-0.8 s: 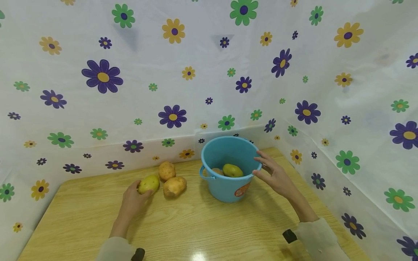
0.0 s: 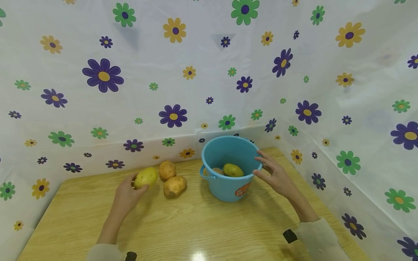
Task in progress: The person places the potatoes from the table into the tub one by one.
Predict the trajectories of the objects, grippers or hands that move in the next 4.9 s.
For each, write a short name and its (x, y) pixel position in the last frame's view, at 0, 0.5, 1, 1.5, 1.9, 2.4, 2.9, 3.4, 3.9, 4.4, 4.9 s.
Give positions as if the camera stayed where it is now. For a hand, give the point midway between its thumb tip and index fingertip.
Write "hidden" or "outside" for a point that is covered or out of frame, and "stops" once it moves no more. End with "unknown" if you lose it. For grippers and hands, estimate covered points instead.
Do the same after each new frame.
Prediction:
yellow-green potato: (146, 178) (154, 172) (169, 163) (188, 154) (197, 152) (210, 151) (214, 154) (226, 175) stops
left hand: (146, 178) (154, 172) (168, 163) (187, 155) (198, 152) (208, 150) (214, 149) (213, 149) (210, 149) (200, 151) (190, 153)

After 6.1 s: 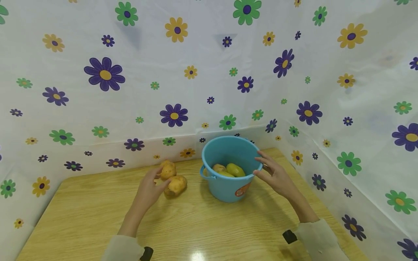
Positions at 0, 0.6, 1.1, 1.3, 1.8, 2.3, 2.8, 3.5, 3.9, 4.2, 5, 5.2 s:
oblong orange-brown potato: (176, 186) (176, 186) (176, 185) (177, 184) (176, 185) (176, 185) (174, 180) (180, 166) (194, 155) (207, 153) (231, 157) (233, 158)
left hand: (169, 172) (168, 181) (172, 183) (173, 183) (173, 184) (173, 184) (171, 181) (177, 168) (190, 158) (204, 155) (227, 156) (229, 157)

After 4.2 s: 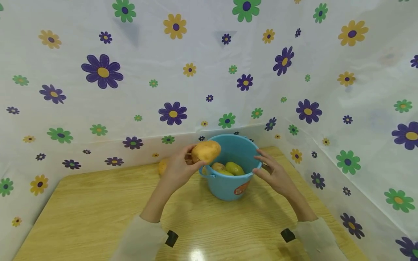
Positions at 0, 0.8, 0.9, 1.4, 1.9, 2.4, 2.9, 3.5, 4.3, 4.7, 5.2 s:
oblong orange-brown potato: (206, 152) (230, 156) (232, 157) (243, 168) stops
left hand: (203, 153) (226, 155) (229, 156) (229, 156) (227, 156) (218, 153) (202, 154) (187, 155) (171, 161) (167, 164) (166, 167)

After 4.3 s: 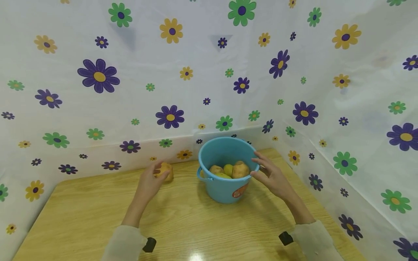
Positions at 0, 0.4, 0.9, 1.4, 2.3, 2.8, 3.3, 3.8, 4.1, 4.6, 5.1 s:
round orange-brown potato: (165, 172) (165, 172) (165, 172) (164, 170) (163, 172) (159, 171) (164, 162) (177, 153) (186, 149) (203, 147) (214, 151)
left hand: (169, 164) (165, 168) (164, 170) (165, 171) (165, 172) (162, 171) (167, 161) (178, 153) (188, 148) (203, 148) (214, 150)

